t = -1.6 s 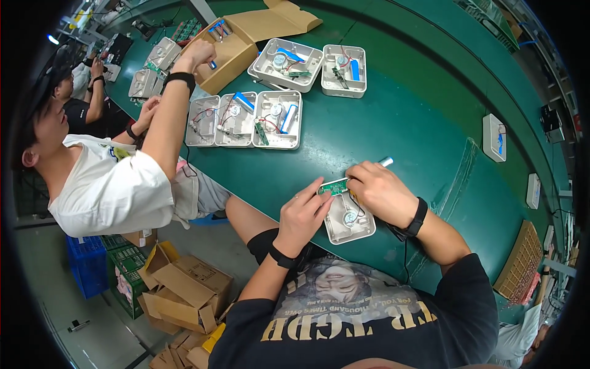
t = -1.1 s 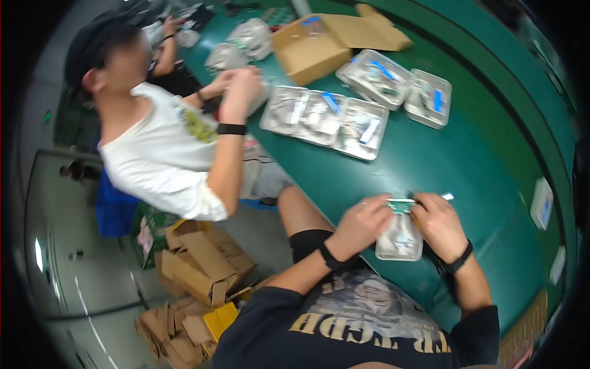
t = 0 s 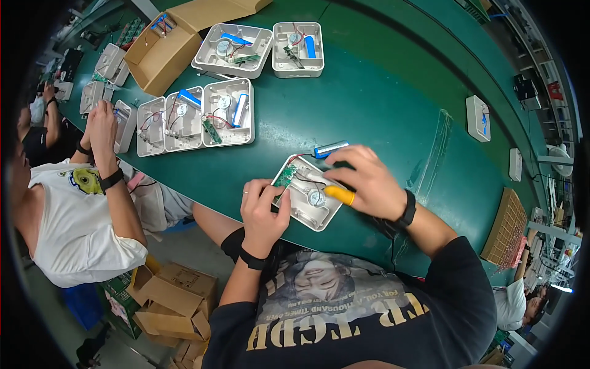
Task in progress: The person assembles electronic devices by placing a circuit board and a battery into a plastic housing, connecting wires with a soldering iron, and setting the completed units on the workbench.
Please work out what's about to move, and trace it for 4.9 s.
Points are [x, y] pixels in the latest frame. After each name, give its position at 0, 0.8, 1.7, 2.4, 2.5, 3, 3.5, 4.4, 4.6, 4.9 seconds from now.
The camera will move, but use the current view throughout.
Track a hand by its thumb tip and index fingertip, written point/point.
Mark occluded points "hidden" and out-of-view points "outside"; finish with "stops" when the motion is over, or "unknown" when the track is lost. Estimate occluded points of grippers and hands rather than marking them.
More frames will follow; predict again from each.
white plastic housing: [309, 193] [311, 194] [305, 198] [301, 196] [302, 196] [305, 195] [339, 197] [458, 84] [474, 102] [474, 102]
white plastic housing: [298, 50] [298, 50] [298, 50] [298, 50] [298, 50] [298, 50] [298, 50] [360, 106] [392, 150] [396, 161]
white plastic housing: [228, 113] [228, 113] [228, 113] [228, 113] [228, 113] [228, 113] [228, 113] [228, 113] [228, 113] [323, 148]
blue cylindrical battery: [331, 149] [321, 152] [303, 176] [304, 177] [301, 177] [312, 179] [349, 189] [467, 89] [483, 110] [483, 110]
blue cylindrical battery: [310, 47] [310, 47] [310, 47] [310, 47] [310, 47] [310, 47] [310, 47] [364, 114] [391, 160] [398, 166]
blue cylindrical battery: [240, 110] [240, 110] [240, 110] [240, 110] [240, 110] [240, 110] [240, 110] [240, 110] [240, 110] [339, 149]
green circuit board: [286, 176] [284, 176] [285, 177] [285, 179] [284, 178] [281, 176] [295, 166] hidden hidden hidden
green circuit board: [292, 56] [292, 56] [292, 56] [292, 56] [292, 56] [292, 56] [313, 76] [346, 111] [380, 154] [383, 172]
right hand: [332, 192]/[327, 172] [329, 157]/[316, 146] [314, 182]/[303, 169] [318, 178]/[306, 169] [317, 177]/[304, 167] [326, 190]/[318, 166] [323, 172]/[316, 152] [428, 94]/[430, 78] [397, 146]/[393, 121] [404, 151]/[400, 128]

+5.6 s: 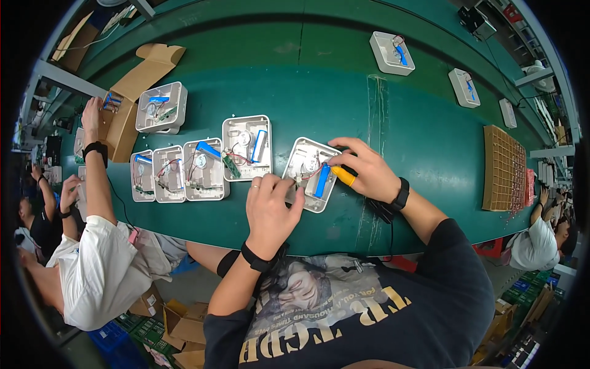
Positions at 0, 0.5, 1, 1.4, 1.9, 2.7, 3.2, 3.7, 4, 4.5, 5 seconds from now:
white plastic housing: [310, 174] [316, 192] [308, 208] [308, 208] [308, 208] [308, 208] [262, 223] [263, 237] [262, 253] [256, 261] [251, 254]
blue cylindrical battery: [322, 181] [321, 202] [316, 171] [313, 164] [327, 198] [328, 224] [328, 224] [323, 209] [337, 207] hidden hidden
green circuit board: [295, 184] [287, 193] [279, 202] [277, 211] [273, 211] [267, 214] [266, 206] [271, 211] [277, 225] [269, 221] [265, 219]
left hand: [299, 191]/[291, 185] [287, 185]/[281, 190] [275, 205]/[270, 210] [276, 211]/[271, 218] [280, 216]/[274, 200] [277, 213]/[266, 204] [273, 205]/[266, 200] [277, 208]/[273, 201] [281, 222]/[281, 213] [278, 219]/[274, 206] [269, 247]/[248, 231]
right hand: [336, 173]/[327, 162] [326, 213]/[317, 194] [328, 190]/[319, 184] [327, 172]/[319, 163] [330, 207]/[329, 196] [292, 217]/[275, 206] [309, 192]/[285, 180] [318, 220]/[302, 195] [333, 217]/[313, 209] [302, 203]/[286, 200] [292, 210]/[280, 202]

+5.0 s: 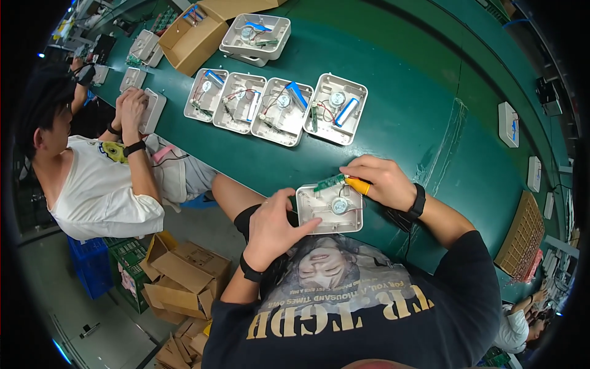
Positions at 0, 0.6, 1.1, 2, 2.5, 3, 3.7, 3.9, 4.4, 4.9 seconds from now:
white plastic housing: [329, 208] [337, 199] [334, 202] [314, 212] [305, 218] [308, 217] [313, 214] [311, 211] [322, 227] [314, 186]
green circuit board: [329, 183] [333, 179] [326, 181] [336, 176] [333, 177] [334, 176] [334, 175] [334, 174] [342, 177] [320, 178]
left hand: [309, 213]/[295, 190] [316, 190]/[315, 166] [320, 192]/[321, 169] [329, 188]/[330, 175] [331, 183]/[332, 169] [332, 184]/[334, 171] [332, 186]/[333, 168] [329, 186]/[328, 165] [336, 191]/[336, 169] [317, 191]/[314, 172]
right hand: [349, 186]/[342, 173] [352, 184]/[346, 174] [345, 179]/[340, 173] [353, 181]/[344, 171] [350, 185]/[339, 171] [357, 181]/[344, 168] [357, 184]/[346, 175] [358, 184]/[349, 176] [363, 185]/[356, 178] [341, 189]/[332, 178]

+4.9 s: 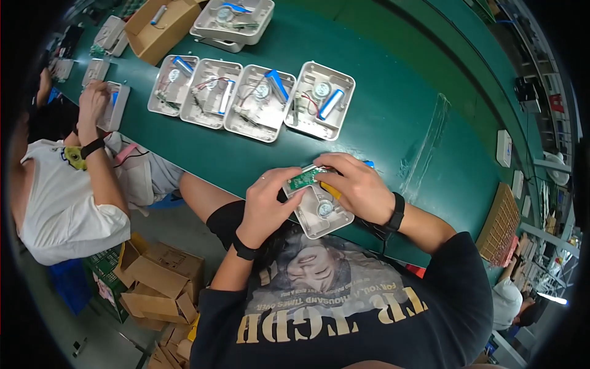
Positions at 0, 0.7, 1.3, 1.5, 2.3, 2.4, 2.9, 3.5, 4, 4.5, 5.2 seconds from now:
white plastic housing: [319, 205] [314, 207] [320, 208] [324, 206] [346, 209] [345, 211] [329, 208] [341, 210] [311, 217] [300, 218] [287, 227]
blue cylindrical battery: [368, 164] [368, 164] [368, 164] [368, 164] [335, 164] [332, 164] [331, 160] [332, 167] [327, 182] [319, 185] [305, 190]
green circuit board: [305, 179] [311, 182] [310, 181] [311, 180] [291, 176] [290, 177] [295, 175] [294, 175] [299, 175] [302, 176] [297, 179]
left hand: [301, 192]/[298, 172] [305, 195]/[305, 188] [305, 194]/[306, 187] [305, 193]/[307, 187] [289, 192]/[288, 187] [288, 193]/[287, 188] [294, 192]/[292, 188] stops
right hand: [327, 189]/[318, 179] [334, 190]/[326, 181] [333, 190]/[330, 182] [336, 188]/[332, 180] [334, 189]/[332, 174] [337, 186]/[335, 169] [317, 202]/[319, 190] [338, 173]/[329, 157] [336, 188]/[325, 168] [327, 188]/[319, 175] [324, 185]/[315, 168]

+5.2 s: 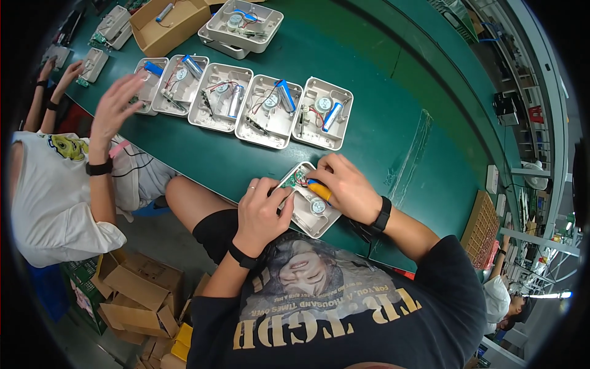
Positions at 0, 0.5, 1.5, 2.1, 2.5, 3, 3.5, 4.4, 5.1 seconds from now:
white plastic housing: [311, 202] [391, 196] [475, 116] stops
white plastic housing: [323, 113] [323, 113] [309, 167] [301, 165] [308, 172] [315, 178] [311, 183] [321, 200] [317, 195]
blue cylindrical battery: [311, 183] [375, 185] [480, 122] stops
blue cylindrical battery: [332, 116] [332, 116] [322, 176] [318, 200] [356, 179] [363, 163] [372, 140] stops
green circuit board: [292, 182] [319, 174] hidden hidden hidden hidden hidden hidden hidden
green circuit board: [301, 123] [301, 123] [284, 165] [278, 169] [298, 156] [303, 164] [304, 159] [301, 175] [297, 174]
left hand: [288, 195]/[288, 190] [309, 193]/[312, 180] [295, 202]/[286, 188] [287, 199]/[282, 188] [291, 172]/[284, 165] [291, 164]/[289, 161] [292, 192]/[274, 170] [296, 188]/[295, 173] [293, 189]/[290, 184]
right hand: [318, 187]/[311, 171] [345, 200]/[336, 172] [397, 136]/[397, 130] [314, 191]/[313, 184] [336, 182]/[333, 171] [329, 158]/[323, 145] [324, 164]/[323, 156] [324, 176]/[318, 169] [334, 167]/[331, 157]

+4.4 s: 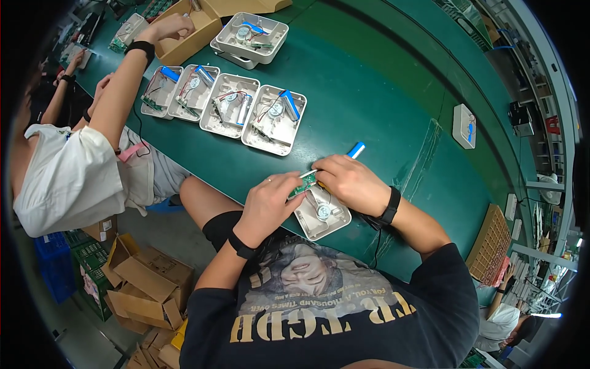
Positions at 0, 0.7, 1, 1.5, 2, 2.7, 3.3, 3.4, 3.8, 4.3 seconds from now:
white plastic housing: [320, 208] [315, 203] [314, 197] [312, 198] [314, 201] [319, 199] [429, 91] [428, 91] [437, 93] [437, 93]
white plastic housing: [274, 120] [274, 120] [274, 120] [274, 120] [274, 120] [274, 120] [299, 146] [305, 154] [302, 158] [306, 161]
blue cylindrical battery: [356, 150] [356, 150] [356, 150] [356, 150] [331, 173] [325, 190] [438, 97] [436, 98] [445, 101] [445, 101]
blue cylindrical battery: [289, 104] [289, 104] [289, 104] [289, 104] [289, 104] [289, 104] [321, 144] [327, 156] [324, 162] [342, 139]
green circuit board: [261, 133] [261, 133] [261, 133] [261, 133] [261, 133] [261, 133] [283, 156] [287, 163] [281, 156] [283, 149]
left hand: [300, 195]/[299, 181] [296, 197]/[294, 192] [295, 195]/[288, 196] [294, 194]/[288, 194] [296, 195]/[290, 195] [299, 194]/[293, 193] [285, 184]/[282, 171] [285, 192]/[283, 178] [282, 163]/[274, 156] [287, 154]/[280, 150]
right hand: [326, 186]/[321, 179] [336, 177]/[334, 168] [325, 202]/[325, 188] [326, 201]/[322, 184] [338, 180]/[329, 164] [339, 193]/[334, 179] [439, 103]/[439, 101] [439, 103]/[440, 101] [332, 158]/[331, 145] [337, 142]/[333, 128]

